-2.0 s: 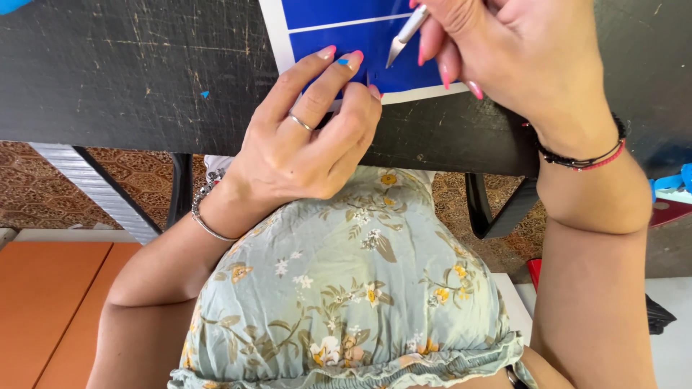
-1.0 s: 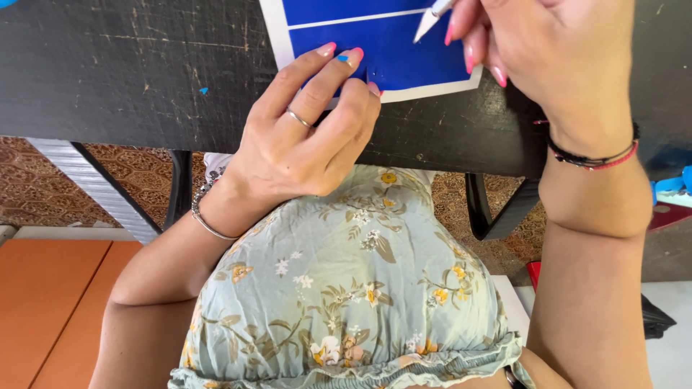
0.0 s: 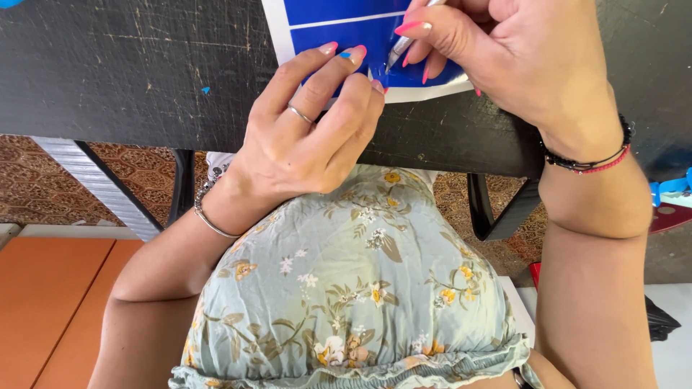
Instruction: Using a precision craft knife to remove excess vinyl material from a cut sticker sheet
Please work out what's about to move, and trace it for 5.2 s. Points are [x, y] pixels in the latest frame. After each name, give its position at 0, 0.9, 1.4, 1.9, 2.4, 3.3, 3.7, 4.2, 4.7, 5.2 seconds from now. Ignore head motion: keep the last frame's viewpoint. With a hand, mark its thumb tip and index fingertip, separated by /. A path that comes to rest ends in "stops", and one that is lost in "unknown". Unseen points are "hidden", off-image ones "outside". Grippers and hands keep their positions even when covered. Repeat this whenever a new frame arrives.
silver craft knife: [404, 42] [418, 40] [417, 39] [415, 42] [416, 41] [426, 40] [439, 23] [425, 41] [531, 54] [417, 164]
blue vinyl sticker sheet with white border: [368, 24] [369, 25] [367, 26] [365, 24] [366, 25] [370, 25] [369, 25] [368, 25] [378, 13] [377, 13]
left hand: [379, 89]/[373, 93] [372, 90]/[373, 89] [368, 86]/[370, 92] [369, 90]/[368, 91] [369, 89]/[369, 90] [373, 89]/[372, 91] [364, 88]/[368, 89] [387, 91]/[377, 80] [375, 87]/[370, 65] [366, 78]/[363, 57]
right hand: [416, 11]/[411, 28] [424, 10]/[431, 46] [426, 4]/[429, 55] [421, 11]/[425, 53] [417, 16]/[419, 34] [420, 18]/[428, 49] outside/[449, 59] [428, 15]/[433, 40] [484, 51]/[486, 58] [400, 129]/[413, 142]

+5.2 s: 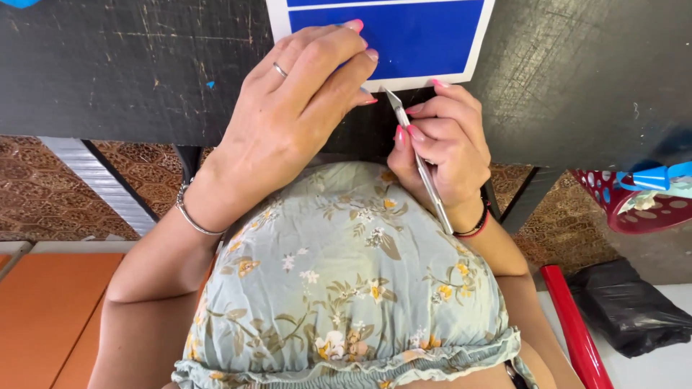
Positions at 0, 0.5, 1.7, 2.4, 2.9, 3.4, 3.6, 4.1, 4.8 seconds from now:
silver craft knife: [419, 162] [422, 154] [475, 16] [487, 8] [478, 18] [473, 22] [475, 22] [470, 22] [456, 30]
left hand: [372, 79]/[370, 58] [374, 61]/[371, 70] [388, 68]/[380, 77] [381, 75]/[377, 79] [378, 73]/[376, 80] [375, 72]/[375, 87] [375, 73]/[373, 87] [379, 74]/[375, 84] [386, 59]/[378, 67]
right hand: [404, 128]/[416, 141] [406, 123]/[417, 132] [426, 26]/[448, 35] [446, 6]/[457, 37] [425, 31]/[446, 43] [427, 28]/[445, 43] [432, 25]/[449, 40] [425, 25]/[445, 38] outside/[455, 41]

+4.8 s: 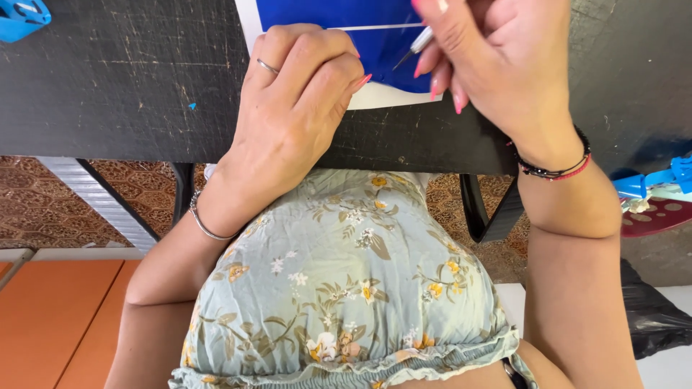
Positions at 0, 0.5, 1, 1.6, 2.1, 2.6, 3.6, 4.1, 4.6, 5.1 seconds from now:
silver craft knife: [430, 30] [439, 23] [436, 22] outside [416, 97] [411, 83] [414, 85] [443, 116] [398, 143] [393, 137]
left hand: [361, 64]/[354, 72] [355, 83]/[350, 82] [359, 76]/[352, 81] [366, 74]/[354, 65] [352, 64]/[334, 29] [342, 81]/[330, 71] [341, 85]/[336, 83] [342, 93]/[325, 76] [318, 72]/[319, 81] [318, 67]/[317, 81]
right hand: outside/[431, 41] [405, 22]/[430, 29] [395, 27]/[422, 41] outside/[473, 19] [363, 94]/[395, 93] [373, 76]/[401, 79] [361, 122]/[405, 84] [417, 126]/[431, 93] [383, 129]/[383, 105] [375, 124]/[379, 120]

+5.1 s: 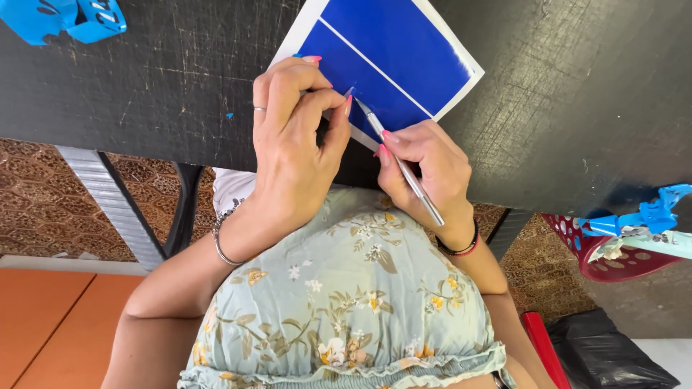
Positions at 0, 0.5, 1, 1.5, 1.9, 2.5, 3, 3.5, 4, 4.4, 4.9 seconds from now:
silver craft knife: [399, 161] [397, 161] [403, 160] [398, 156] [401, 155] [415, 114] [413, 115] [427, 111] [438, 118] [437, 106] [425, 111]
left hand: [341, 95]/[339, 106] [344, 98]/[340, 108] [341, 92]/[338, 106] [338, 95]/[340, 109] [347, 113]/[345, 119] [343, 115]/[345, 115] [329, 118]/[344, 108] [358, 156]/[358, 88] [352, 132]/[356, 92] [347, 125]/[352, 99] [350, 126]/[354, 105]
right hand: [385, 148]/[388, 145] [384, 147]/[390, 147] [387, 148]/[391, 143] [384, 146]/[390, 145] [386, 143]/[389, 141] [386, 121]/[385, 130] [368, 116]/[390, 139] [380, 113]/[411, 136] [390, 115]/[424, 140] [393, 111]/[418, 134] [379, 113]/[406, 137]

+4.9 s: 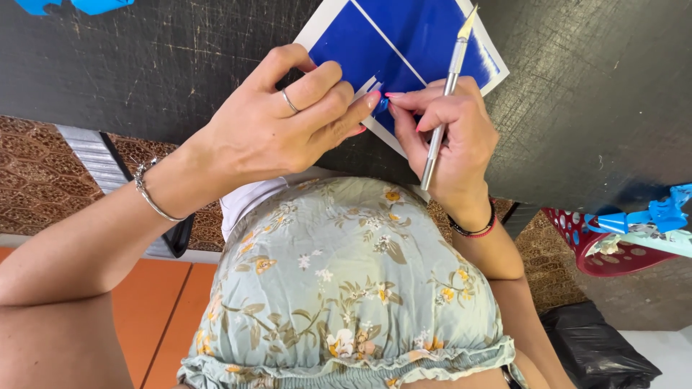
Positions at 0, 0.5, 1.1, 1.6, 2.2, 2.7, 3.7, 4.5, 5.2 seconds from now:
silver craft knife: [447, 99] [450, 94] [460, 95] [457, 94] [458, 91] [450, 106] [411, 134] [402, 151] [397, 153]
blue vinyl sticker sheet with white border: [400, 54] [399, 54] [396, 54] [396, 56] [397, 51] [394, 49] [411, 68] stops
left hand: [368, 114]/[374, 91] [352, 122]/[372, 93] [361, 120]/[356, 99] [369, 126]/[375, 78] [369, 125]/[364, 99] [364, 94]/[360, 99] [355, 53]/[342, 74] [354, 54]/[343, 77] [355, 62]/[347, 82]
right hand: [397, 100]/[426, 127] [400, 99]/[430, 122] [409, 99]/[439, 119] [409, 95]/[439, 116] [406, 96]/[437, 114] [401, 121]/[429, 117] [408, 134]/[407, 113] [395, 138]/[400, 142] [393, 139]/[398, 150]

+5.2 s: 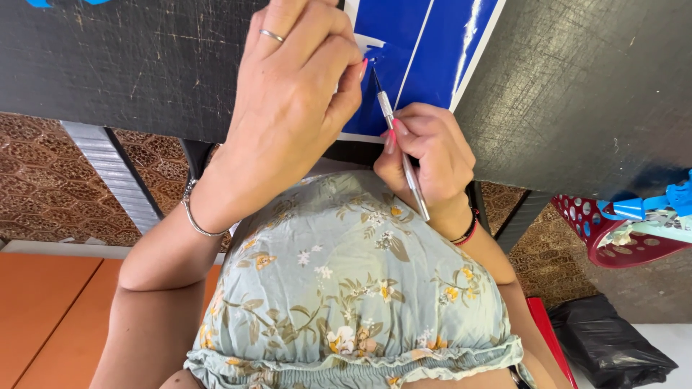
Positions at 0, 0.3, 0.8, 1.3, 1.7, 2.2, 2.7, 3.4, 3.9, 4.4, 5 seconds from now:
silver craft knife: [400, 144] [396, 148] [443, 147] [464, 127] [476, 106] [470, 104] [472, 99] [471, 105] [500, 112] [488, 94] [486, 92]
left hand: [355, 51]/[347, 72] [362, 64]/[355, 81] [373, 80]/[367, 90] [381, 93]/[366, 106] [382, 97]/[367, 104] [383, 97]/[367, 103] [384, 93]/[369, 104] [379, 89]/[365, 103] [376, 89]/[365, 103] [377, 89]/[363, 106] [381, 98]/[367, 108]
right hand: [395, 129]/[400, 140] [391, 132]/[401, 149] [435, 125]/[435, 131] [453, 113]/[456, 100] [444, 80]/[448, 77] [438, 85]/[439, 80] [441, 85]/[440, 79] [440, 88]/[440, 90] [462, 94]/[468, 94] [458, 73]/[453, 61] [463, 69]/[452, 54]

